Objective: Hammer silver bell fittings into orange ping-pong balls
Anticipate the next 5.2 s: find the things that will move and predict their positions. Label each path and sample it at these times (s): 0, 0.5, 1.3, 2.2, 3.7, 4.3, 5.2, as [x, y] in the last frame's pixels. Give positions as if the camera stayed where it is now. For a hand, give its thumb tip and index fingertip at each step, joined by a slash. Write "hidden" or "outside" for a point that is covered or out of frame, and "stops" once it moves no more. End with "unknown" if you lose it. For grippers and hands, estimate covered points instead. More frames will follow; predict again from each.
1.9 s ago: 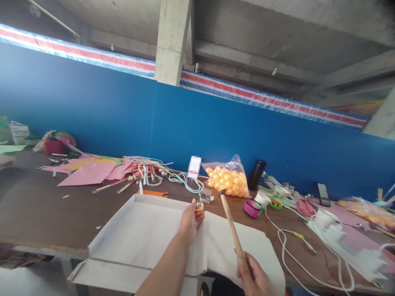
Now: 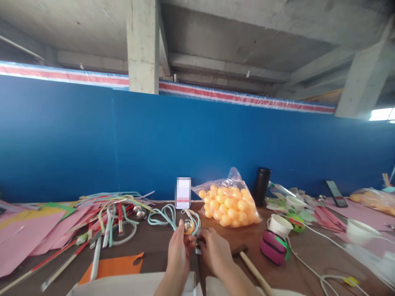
left hand: [184, 220]/[188, 225] [187, 221]/[191, 227] [188, 221]/[193, 228] [188, 222]/[192, 229] [193, 221]/[197, 229] [189, 221]/[193, 226] [189, 221]/[196, 227]
right hand: [204, 239]/[199, 236] [203, 238]/[200, 239] [203, 239]/[199, 242] [204, 237]/[201, 241] [200, 229]/[202, 236] stops

